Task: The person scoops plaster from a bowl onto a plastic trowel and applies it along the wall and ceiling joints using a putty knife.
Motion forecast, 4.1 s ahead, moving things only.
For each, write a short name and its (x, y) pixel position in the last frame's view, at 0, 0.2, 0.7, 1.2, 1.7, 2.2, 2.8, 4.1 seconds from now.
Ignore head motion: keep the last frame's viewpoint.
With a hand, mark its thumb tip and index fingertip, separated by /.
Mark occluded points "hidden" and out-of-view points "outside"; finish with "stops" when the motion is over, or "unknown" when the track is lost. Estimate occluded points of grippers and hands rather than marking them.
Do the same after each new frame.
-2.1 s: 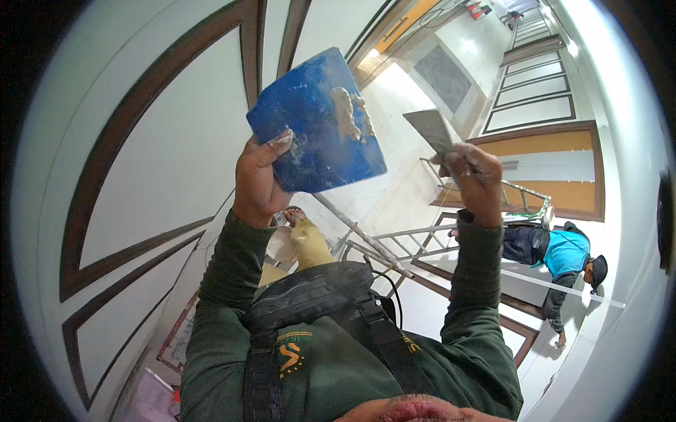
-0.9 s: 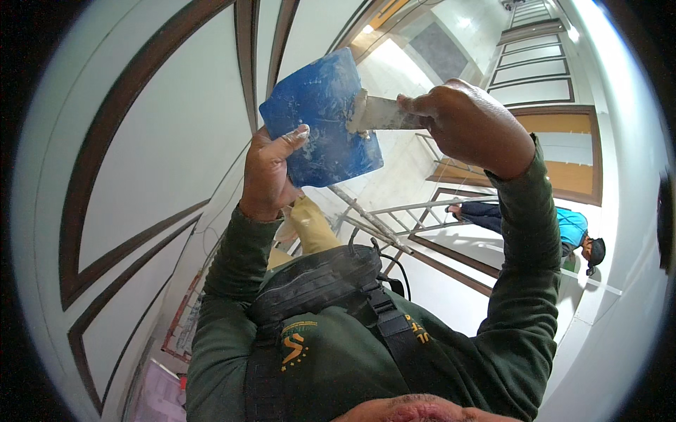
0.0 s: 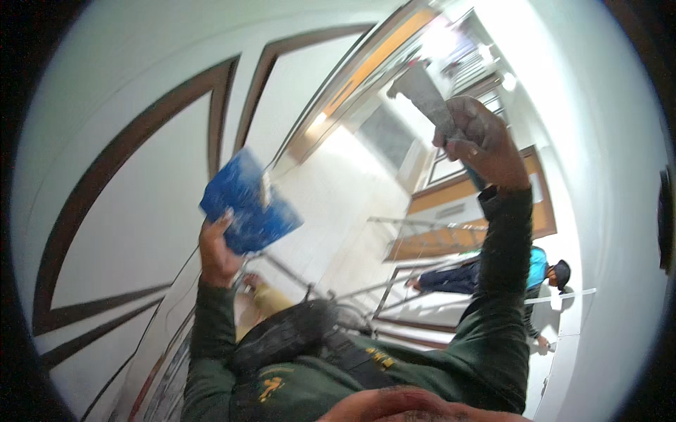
blue plastic trowel: (250, 203) (252, 210) (256, 206) (261, 205) (266, 207) (261, 206) (254, 207) (273, 201)
putty knife with teal handle: (435, 111) (537, 44) outside outside outside outside (490, 19) (375, 214)
left hand: (231, 211)/(236, 191) (230, 218)/(236, 200) (238, 217)/(243, 198) (238, 214)/(248, 203) (248, 214)/(253, 201) (242, 213)/(247, 202) (232, 215)/(241, 199) (258, 213)/(256, 199)
right hand: (455, 138)/(442, 108) (537, 74)/(543, 42) outside outside outside outside (486, 35)/(487, 32) (391, 224)/(389, 217)

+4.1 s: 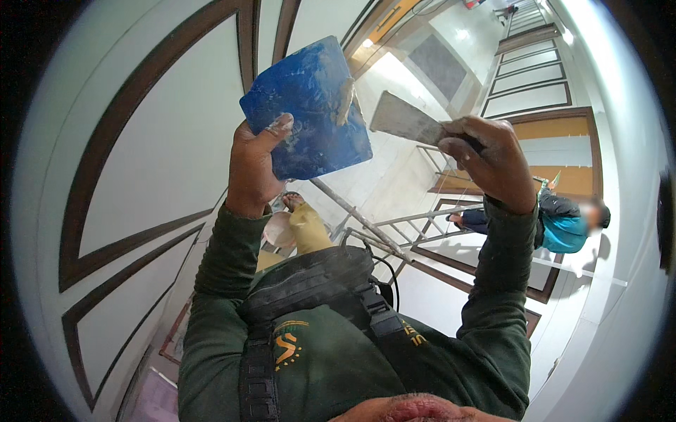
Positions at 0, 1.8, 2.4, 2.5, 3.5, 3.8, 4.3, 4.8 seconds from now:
blue plastic trowel: (308, 111) (277, 110) (267, 137) (267, 137) (272, 135) (278, 136) (272, 136) (275, 132)
putty knife with teal handle: (428, 129) (427, 81) hidden hidden hidden hidden hidden hidden
left hand: (290, 124)/(289, 110) (256, 137)/(251, 112) (246, 149)/(245, 131) (246, 149)/(245, 131) (252, 146)/(254, 131) stops
right hand: (446, 142)/(444, 134) (454, 97)/(447, 91) unknown

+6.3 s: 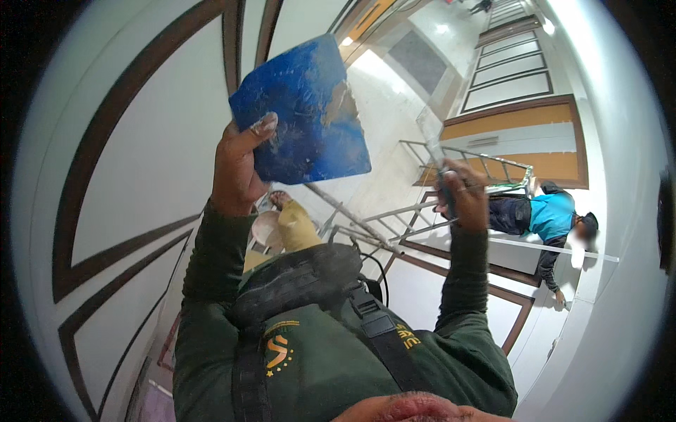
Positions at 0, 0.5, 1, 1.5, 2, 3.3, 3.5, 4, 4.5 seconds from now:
blue plastic trowel: (302, 113) (280, 109) (273, 114) (262, 107) (237, 105) (250, 142) (254, 143) (249, 146) (247, 145)
putty knife with teal handle: (438, 160) (391, 123) (385, 117) (369, 109) (422, 80) hidden hidden hidden hidden
left hand: (269, 123)/(274, 105) (269, 120)/(272, 110) (270, 144)/(264, 117) (256, 123)/(256, 111) (227, 144)/(224, 119) (230, 157)/(235, 145) (237, 160)/(241, 149) (233, 162)/(237, 151) (228, 164)/(230, 151)
right hand: (443, 174)/(435, 163) (419, 143)/(411, 124) (414, 135)/(404, 119) (399, 122)/(391, 112) (450, 107)/(436, 100) unknown

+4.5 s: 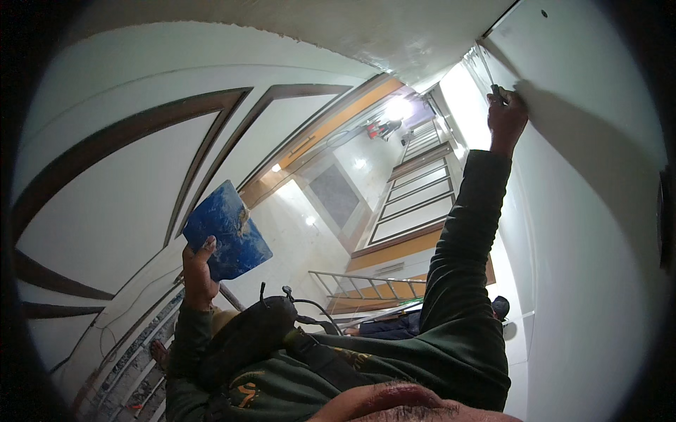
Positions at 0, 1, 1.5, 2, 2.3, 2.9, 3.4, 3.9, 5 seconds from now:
blue plastic trowel: (226, 233) (253, 208) (242, 212) (251, 214) (247, 224) (226, 243) (225, 243) (227, 246) (293, 180)
putty knife with teal handle: (491, 79) (349, 218) (315, 273) (305, 251) (367, 207) (491, 80) (491, 66) (473, 75) hidden
left hand: (209, 242)/(208, 233) (237, 210)/(229, 189) (225, 235)/(224, 213) (240, 239)/(239, 221) (234, 237)/(227, 224) (213, 247)/(211, 236) (214, 246)/(214, 237) (217, 250)/(216, 240) (268, 182)/(282, 178)
right hand: (490, 95)/(498, 91) (365, 239)/(363, 212) (336, 279)/(318, 278) (323, 260)/(304, 258) (378, 222)/(353, 211) (490, 95)/(498, 89) (493, 79)/(498, 73) (468, 87)/(470, 90) (295, 225)/(297, 216)

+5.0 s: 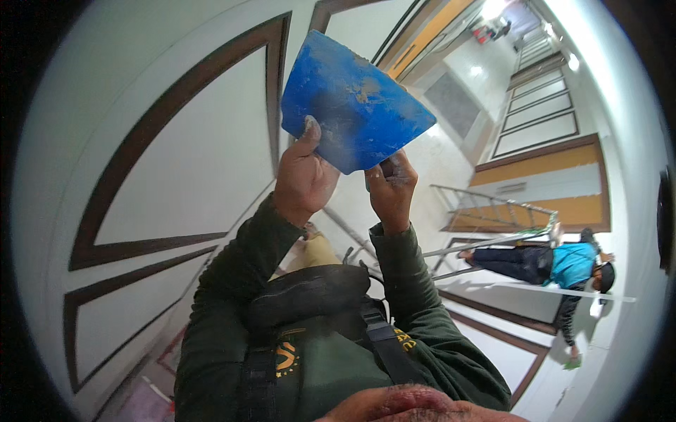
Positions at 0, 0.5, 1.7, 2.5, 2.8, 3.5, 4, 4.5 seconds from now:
blue plastic trowel: (351, 103) (333, 97) (334, 111) (338, 106) (380, 107) (427, 22) outside hidden
putty knife with teal handle: hidden (423, 150) (398, 157) (412, 126) (406, 120) (389, 107) (228, 170) (178, 246)
left hand: (311, 116)/(339, 103) (307, 106)/(314, 92) (312, 126)/(314, 124) (311, 111)/(324, 106) (361, 100)/(367, 101) (401, 45)/(393, 46) (229, 142)/(237, 145) (178, 235)/(184, 233)
right hand: (374, 157)/(375, 145) (416, 174)/(426, 161) (405, 185)/(409, 166) (402, 162)/(414, 144) (374, 160)/(391, 137) (411, 58)/(418, 38) unknown

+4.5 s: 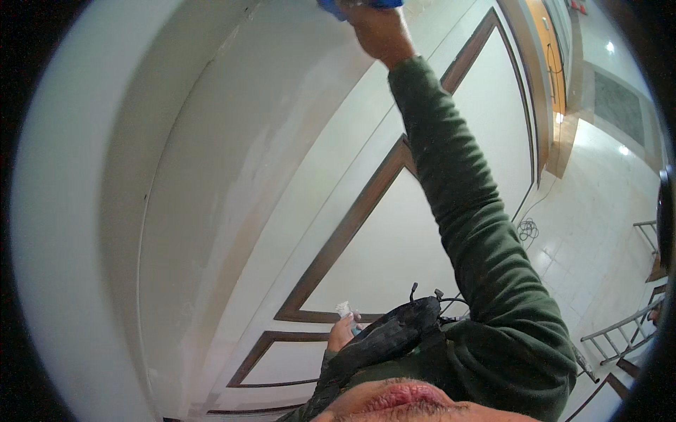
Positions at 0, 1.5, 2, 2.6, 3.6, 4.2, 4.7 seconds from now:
blue plastic trowel: (354, 5) (248, 85) (332, 8) (433, 23) (283, 15) (384, 55) (351, 50)
putty knife with teal handle: (350, 320) (348, 322) (344, 338) (354, 316) (360, 319) stops
left hand: (350, 314)/(356, 313) (349, 316)/(354, 315) (350, 335)/(357, 334) (357, 320)/(363, 318) (360, 313)/(364, 307) (365, 312)/(369, 304) (368, 315)/(372, 306)
right hand: (339, 4)/(336, 6) (261, 124)/(261, 120) (326, 12)/(320, 7) (418, 24)/(415, 15) outside (339, 34)/(333, 17) (371, 9)/(358, 9)

